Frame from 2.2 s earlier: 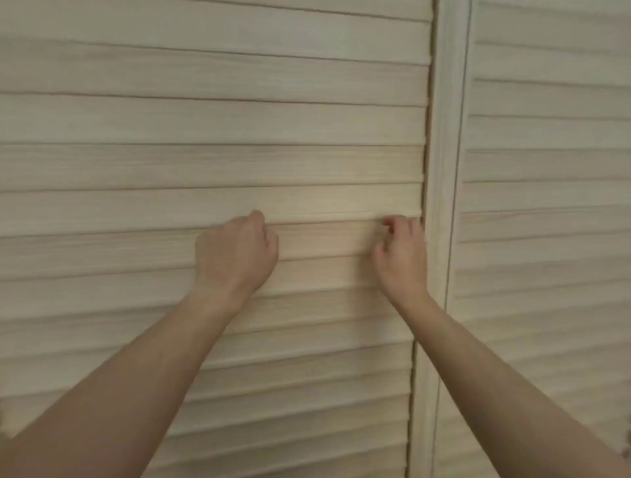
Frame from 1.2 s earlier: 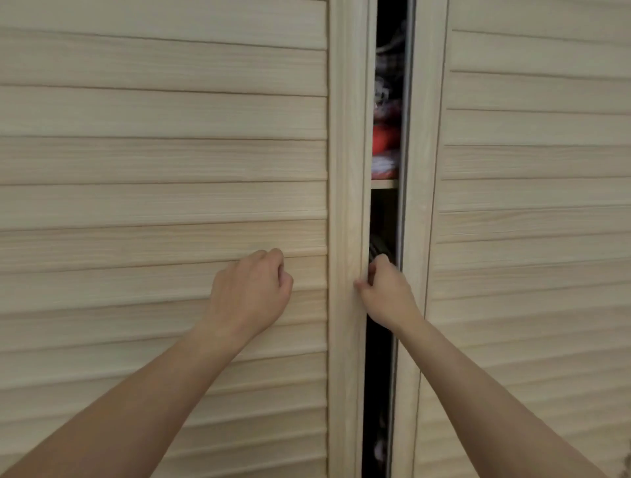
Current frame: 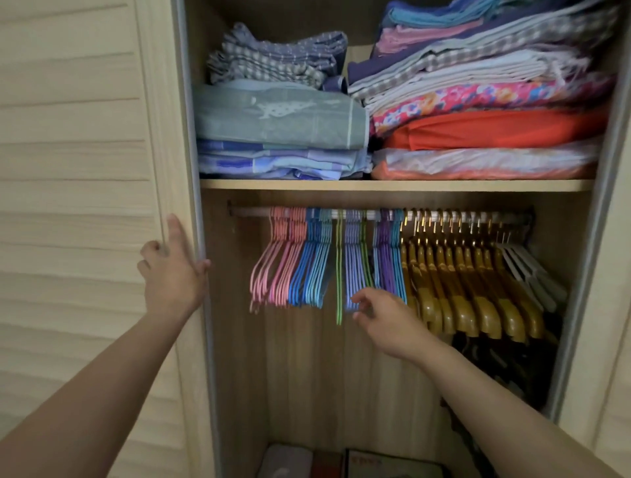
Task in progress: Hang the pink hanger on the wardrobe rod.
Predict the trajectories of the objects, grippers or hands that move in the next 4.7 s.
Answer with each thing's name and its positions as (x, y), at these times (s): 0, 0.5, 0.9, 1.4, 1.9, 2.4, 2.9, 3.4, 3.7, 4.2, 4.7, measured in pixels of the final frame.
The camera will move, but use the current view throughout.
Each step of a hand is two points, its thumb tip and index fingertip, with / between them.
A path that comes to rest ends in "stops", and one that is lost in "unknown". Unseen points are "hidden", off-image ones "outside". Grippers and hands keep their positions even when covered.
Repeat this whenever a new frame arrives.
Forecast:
louvered wooden sliding wardrobe door: (94, 237) (84, 243) (71, 233) (65, 212) stops
bunch of colorful thin hangers: (330, 261) (330, 261) (330, 261) (330, 261) (330, 261) (330, 258) (342, 261) (353, 266) (348, 267) stops
pale pink wire hanger: hidden hidden hidden (262, 267) (262, 267) (266, 267) (292, 265) (308, 268) (298, 265) (291, 258) (259, 254)
left hand: (205, 258)/(167, 215) (175, 259)/(137, 218) (175, 261)/(139, 224) (240, 257)/(244, 256) (259, 270)/(264, 272) (279, 270)/(279, 252) (293, 285)/(305, 254) (307, 288)/(320, 258) (298, 263)/(310, 267) (286, 259)/(291, 253) (255, 260)/(259, 252)
right hand: (354, 309)/(350, 296) (361, 303)/(357, 292) (347, 297)/(341, 291) (313, 265)/(308, 260) (311, 268)/(306, 267) (320, 259)/(315, 260) (347, 264)/(341, 265) (373, 269)/(367, 271) (352, 270)/(346, 273) (340, 260)/(334, 263) (330, 267)/(323, 270)

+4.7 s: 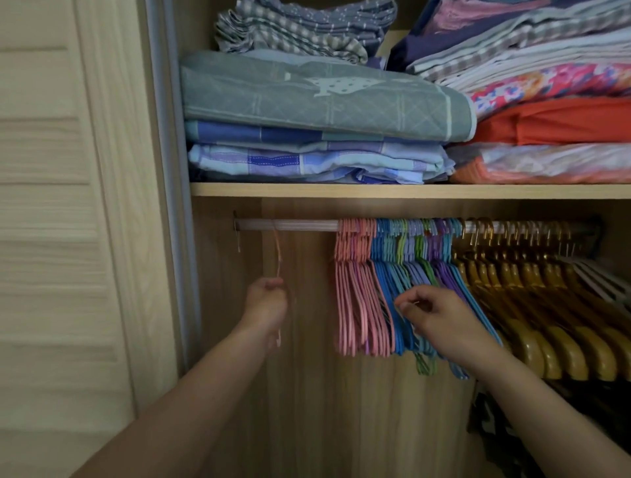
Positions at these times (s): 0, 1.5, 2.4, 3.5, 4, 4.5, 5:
pale pink wire hanger: (279, 281) (232, 292) stops
pink wire hanger: hidden (331, 276) (281, 321) outside outside (323, 411) (273, 295)
left hand: (284, 293)/(288, 281) (182, 306)/(182, 259) (188, 373)/(197, 330) outside outside (231, 399)/(232, 358) (172, 209)/(133, 144)
right hand: (400, 301)/(393, 306) (355, 332)/(356, 319) (287, 322)/(284, 312) outside outside (336, 460)/(317, 456) (287, 322)/(273, 333)

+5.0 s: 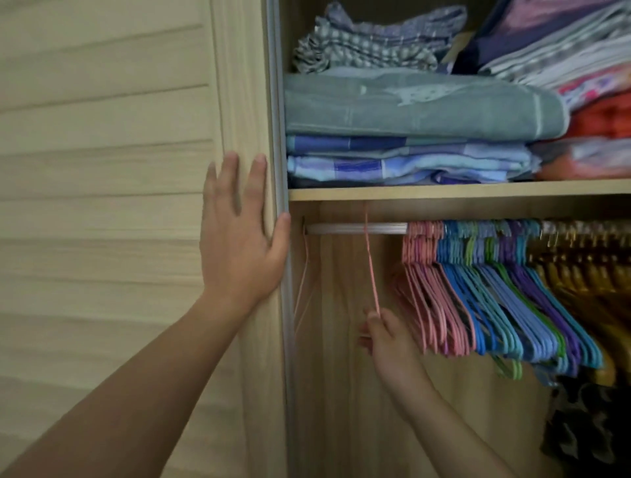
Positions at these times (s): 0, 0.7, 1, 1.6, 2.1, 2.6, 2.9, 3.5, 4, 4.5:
pink wire hanger: (374, 286) (302, 287) (305, 294) (310, 312) stops
pink wire hanger: hidden hidden hidden (391, 281) (386, 279) (361, 319) (372, 375) (405, 364) (406, 352) (371, 359)
left hand: (281, 211)/(255, 157) (277, 211)/(245, 166) (277, 210)/(245, 166) (277, 211)/(246, 167) (279, 241)/(250, 197) (280, 243)/(252, 199) (349, 352)/(359, 314) (366, 387)/(348, 345) (361, 379)/(368, 411) (357, 355)/(378, 381)
right hand: (371, 316)/(358, 325) (296, 303)/(295, 317) (350, 329)/(349, 318) (421, 316)/(426, 304) (410, 280)/(402, 268) (384, 282)/(375, 280) (435, 264)/(421, 280) (557, 250)/(520, 262) (489, 282)/(482, 269) (404, 341)/(395, 350)

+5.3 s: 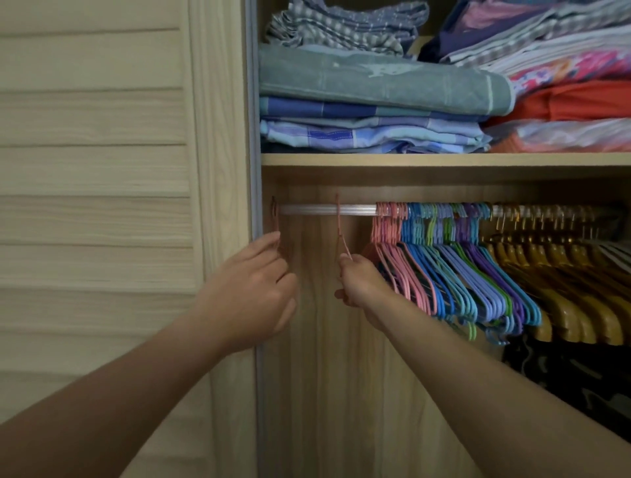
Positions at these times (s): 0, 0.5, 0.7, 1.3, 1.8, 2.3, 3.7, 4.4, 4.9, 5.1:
pink wire hanger: (345, 254) (277, 260) (272, 253) (272, 253) (272, 253) (272, 253) (272, 253) hidden hidden hidden
pink wire hanger: hidden hidden hidden (365, 266) (357, 271) (345, 402) (338, 306) (295, 268) (281, 264) (281, 264)
left hand: (289, 284)/(276, 287) (274, 305)/(267, 299) (273, 304)/(267, 299) (276, 305)/(264, 302) (278, 306)/(267, 301) (320, 428)/(289, 381) (353, 315)/(346, 335) (265, 322)/(264, 291) (260, 327)/(255, 306) (273, 320)/(263, 307)
right hand: (338, 252)/(335, 263) (272, 284)/(267, 292) (276, 277)/(279, 280) (397, 288)/(395, 275) (382, 253)/(377, 249) (397, 311)/(391, 325) (353, 342)/(341, 357) (278, 279)/(277, 293) (329, 283)/(333, 276) (379, 279)/(378, 260)

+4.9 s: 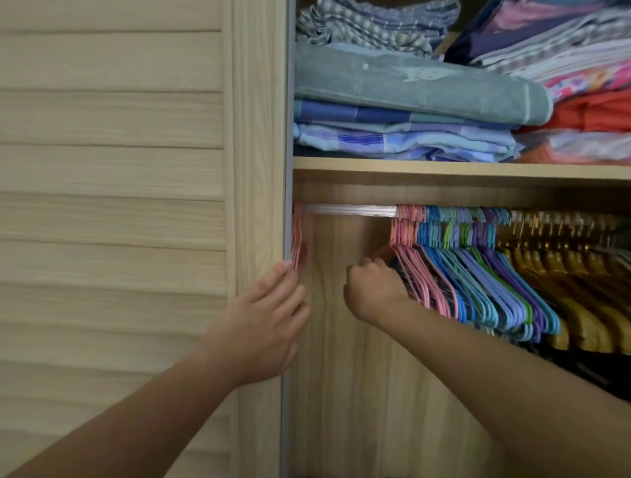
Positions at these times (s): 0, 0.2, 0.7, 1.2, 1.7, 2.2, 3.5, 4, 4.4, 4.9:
pink wire hanger: hidden hidden (407, 262) (371, 305) outside outside (337, 263) (324, 260) (324, 260) hidden
pink wire hanger: hidden hidden hidden hidden hidden hidden hidden (422, 258) (428, 268) (411, 236)
left hand: (290, 330)/(284, 309) (302, 323)/(292, 310) (318, 334)/(305, 335) (349, 374)/(343, 390) outside outside (299, 322)/(319, 327) (345, 317)/(362, 322) (436, 287)/(436, 308) (408, 233)/(409, 255)
right hand: (353, 286)/(356, 278) (403, 284)/(401, 265) (431, 282)/(421, 277) (395, 279)/(391, 276) outside outside (333, 267)/(331, 272) (386, 288)/(381, 278) (486, 277)/(476, 273) (486, 268)/(474, 266)

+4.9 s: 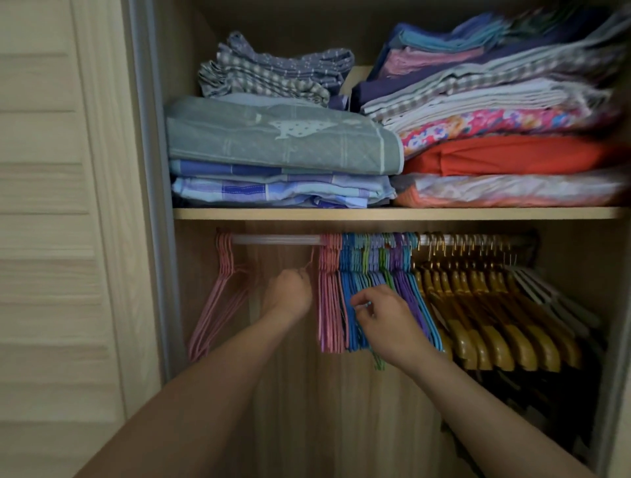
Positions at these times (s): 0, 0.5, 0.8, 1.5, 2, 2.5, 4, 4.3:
pink wire hanger: (306, 271) (269, 412) outside outside (285, 372) (286, 286) (230, 301) (230, 301)
left hand: (300, 270)/(306, 288) (241, 397)/(251, 414) outside outside (161, 322)/(136, 280) (161, 303)/(136, 262) stops
right hand: (358, 303)/(349, 300) (339, 456)/(326, 461) outside outside (301, 408)/(280, 409) (280, 300)/(271, 301) (323, 325)/(321, 295) (329, 309)/(326, 295)

